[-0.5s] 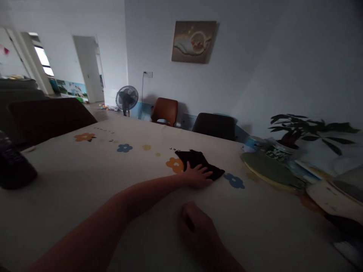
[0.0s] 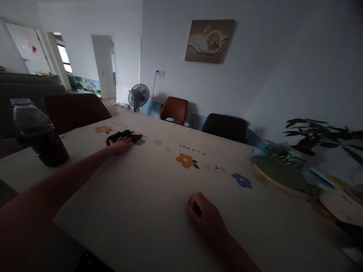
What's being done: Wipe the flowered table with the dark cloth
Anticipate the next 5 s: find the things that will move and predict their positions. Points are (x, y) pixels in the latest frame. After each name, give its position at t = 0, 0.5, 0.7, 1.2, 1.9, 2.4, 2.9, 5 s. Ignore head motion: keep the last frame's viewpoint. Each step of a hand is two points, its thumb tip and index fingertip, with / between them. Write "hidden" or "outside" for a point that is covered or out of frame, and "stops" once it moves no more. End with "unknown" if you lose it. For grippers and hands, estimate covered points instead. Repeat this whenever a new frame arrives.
dark cloth: (124, 138) (130, 154) (140, 166) (192, 216) (179, 161) (112, 137) (105, 156) (146, 134)
left hand: (135, 143)/(134, 139) (148, 168)/(150, 159) (162, 186)/(163, 173) outside/(236, 253) (193, 165)/(193, 160) (127, 134)/(125, 131) (119, 161)/(123, 154) (159, 134)/(155, 133)
right hand: (193, 205)/(195, 210) (195, 200)/(197, 204) (205, 194)/(208, 200) (218, 188)/(220, 192) (223, 186)/(227, 192) (216, 189)/(222, 195) (209, 192)/(214, 199) unknown

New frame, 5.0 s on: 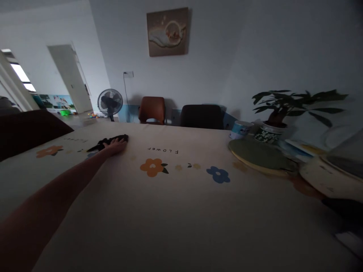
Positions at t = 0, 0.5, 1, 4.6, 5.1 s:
dark cloth: (108, 144) (196, 168) (247, 201) hidden hidden
left hand: (124, 140)/(122, 139) (218, 185)/(213, 174) (267, 236)/(271, 217) unknown

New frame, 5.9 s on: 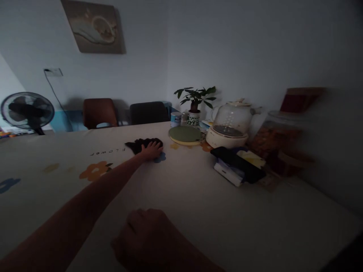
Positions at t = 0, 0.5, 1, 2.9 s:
dark cloth: (145, 146) (166, 146) (187, 147) (163, 166)
left hand: (161, 149)/(161, 147) (183, 152)/(182, 148) (200, 155)/(203, 155) (170, 175)/(174, 166)
right hand: (118, 236)/(129, 246) (110, 249)/(127, 254) (127, 221)/(140, 241) (138, 213)/(145, 225)

